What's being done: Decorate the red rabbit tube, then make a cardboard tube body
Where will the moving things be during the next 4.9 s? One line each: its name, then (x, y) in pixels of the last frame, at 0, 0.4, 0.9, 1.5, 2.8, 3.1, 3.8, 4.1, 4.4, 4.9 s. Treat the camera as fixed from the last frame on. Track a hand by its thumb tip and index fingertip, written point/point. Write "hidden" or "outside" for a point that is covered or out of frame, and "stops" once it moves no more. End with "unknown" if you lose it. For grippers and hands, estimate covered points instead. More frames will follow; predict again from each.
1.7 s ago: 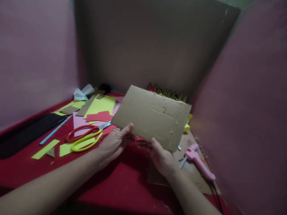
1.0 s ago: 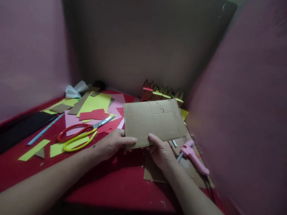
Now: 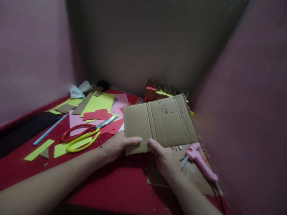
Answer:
printed brown cardboard sheet: (158, 124) (153, 122) (162, 141) (153, 129) (148, 130) (146, 133) (147, 124) (152, 120) (159, 116) (161, 115)
left hand: (142, 140)/(146, 131) (141, 137)/(143, 130) (130, 134)/(139, 125) (124, 117)/(128, 117) (130, 126)/(129, 139) (129, 121)/(130, 132) unknown
right hand: (150, 140)/(149, 134) (153, 137)/(152, 135) (163, 152)/(160, 138) (161, 142)/(161, 127) (160, 136)/(159, 128) (158, 137)/(158, 129) (158, 139)/(162, 120) (157, 141)/(159, 124) (156, 145)/(156, 140) (156, 143)/(155, 133)

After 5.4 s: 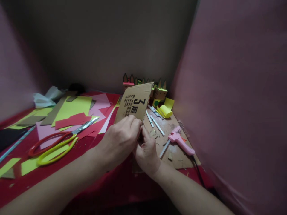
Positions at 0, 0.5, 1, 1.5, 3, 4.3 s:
printed brown cardboard sheet: (133, 109) (133, 107) (133, 107) (135, 112) (130, 118) (129, 126)
strip of clear tape: hidden hidden hidden hidden (142, 124) (133, 118)
left hand: (138, 128)/(140, 132) (138, 125)/(136, 130) (139, 122)/(136, 126) (145, 125)/(143, 128) (142, 123)/(139, 126) (130, 117)/(130, 118)

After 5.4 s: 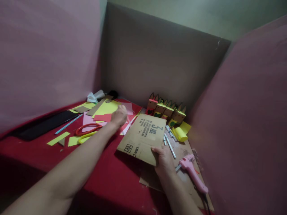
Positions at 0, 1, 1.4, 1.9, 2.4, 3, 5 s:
left hand: (128, 114)/(126, 109) (152, 134)/(151, 136) (156, 138)/(154, 140) (155, 129)/(153, 130) (156, 141)/(153, 142) (155, 137)/(156, 135) unknown
right hand: (152, 149)/(152, 137) (153, 143)/(152, 146) (154, 142)/(158, 144) (155, 140)/(159, 141) (155, 142)/(157, 140) (159, 140)/(164, 139) (157, 144)/(156, 141)

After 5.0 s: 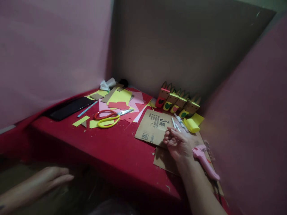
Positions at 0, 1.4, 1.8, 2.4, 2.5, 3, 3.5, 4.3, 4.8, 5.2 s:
printed brown cardboard sheet: (154, 128) (154, 128) (154, 128) (154, 128) (154, 128) (154, 128) (154, 128) (158, 126) (155, 116) (159, 121)
right hand: (171, 131)/(170, 128) (169, 132)/(167, 130) (168, 131)/(166, 129) (168, 131)/(165, 130) (168, 131)/(165, 130) (167, 131)/(164, 130) (160, 136)/(157, 136) (171, 129)/(174, 125) (172, 117)/(165, 117) (184, 123)/(163, 116)

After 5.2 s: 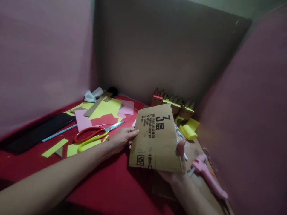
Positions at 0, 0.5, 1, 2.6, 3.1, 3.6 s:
printed brown cardboard sheet: (155, 138) (157, 139) (156, 136) (140, 146) (128, 172) (134, 120)
left hand: (141, 131)/(141, 137) (143, 131)/(141, 140) (145, 134)/(144, 133) (131, 118)/(133, 117) (135, 138)/(140, 134) unknown
right hand: (183, 139)/(159, 131) (183, 140)/(157, 134) (180, 138)/(159, 132) (160, 149)/(155, 137) (166, 139)/(163, 139) (162, 144)/(164, 137)

